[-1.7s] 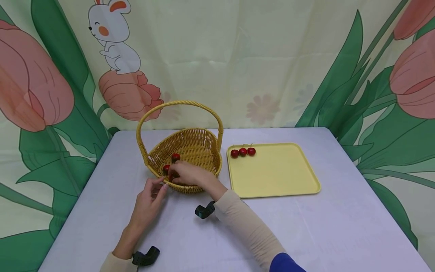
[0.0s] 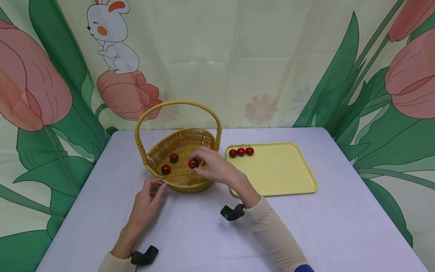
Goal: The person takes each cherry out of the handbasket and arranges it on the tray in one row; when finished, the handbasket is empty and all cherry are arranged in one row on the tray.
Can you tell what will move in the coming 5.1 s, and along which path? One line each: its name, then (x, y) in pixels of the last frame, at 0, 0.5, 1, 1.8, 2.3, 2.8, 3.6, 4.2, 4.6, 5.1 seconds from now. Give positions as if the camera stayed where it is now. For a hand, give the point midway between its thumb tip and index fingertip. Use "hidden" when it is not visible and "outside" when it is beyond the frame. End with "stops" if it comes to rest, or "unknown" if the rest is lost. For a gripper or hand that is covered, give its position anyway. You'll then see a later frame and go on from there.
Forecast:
red cherry: (193, 163) (201, 163) (209, 157) (236, 142) (248, 140) (255, 143) (260, 148) (260, 150) stops
right hand: (194, 166) (202, 166) (210, 160) (237, 143) (250, 141) (257, 143) (263, 147) stops

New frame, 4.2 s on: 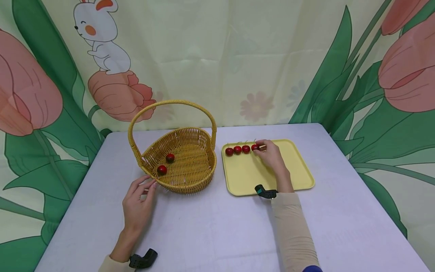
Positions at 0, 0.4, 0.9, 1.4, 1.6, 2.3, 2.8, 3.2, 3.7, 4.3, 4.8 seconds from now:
right hand: (258, 147) (257, 148) (257, 147) (258, 145) (258, 142) (254, 135) (245, 134) (240, 134) (231, 137) (212, 144) (192, 150)

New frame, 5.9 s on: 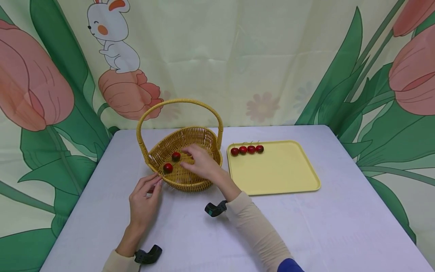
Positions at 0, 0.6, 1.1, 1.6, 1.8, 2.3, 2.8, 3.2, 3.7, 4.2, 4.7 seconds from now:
red cherry: (168, 168) (168, 168) (168, 168) (168, 170) (168, 171) (170, 174) (172, 171) (177, 168) (187, 161) (199, 160) (210, 152)
right hand: (182, 158) (174, 158) (171, 164) (167, 173) (167, 174) (169, 179) (170, 172) (176, 171) (187, 164) (199, 161) (209, 156)

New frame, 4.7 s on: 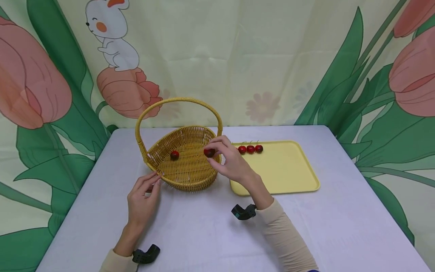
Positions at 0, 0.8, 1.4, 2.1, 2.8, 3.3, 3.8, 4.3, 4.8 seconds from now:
red cherry: (209, 152) (240, 136) (257, 135) (268, 141) (268, 146) stops
right hand: (208, 155) (240, 138) (258, 135) (269, 140) (271, 145) (270, 146) (273, 141) (271, 131) (258, 126)

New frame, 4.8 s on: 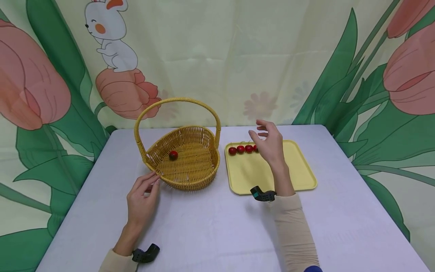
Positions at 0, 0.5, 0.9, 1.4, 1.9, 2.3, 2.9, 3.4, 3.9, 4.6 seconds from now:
red cherry: (173, 155) (173, 155) (173, 155) (173, 155) (173, 155) (173, 155) (173, 160) (178, 154) (201, 148) (248, 139)
right hand: (256, 126) (229, 129) (206, 134) (185, 138) (175, 144) (170, 154) (172, 166) (177, 156) (202, 150) (249, 139)

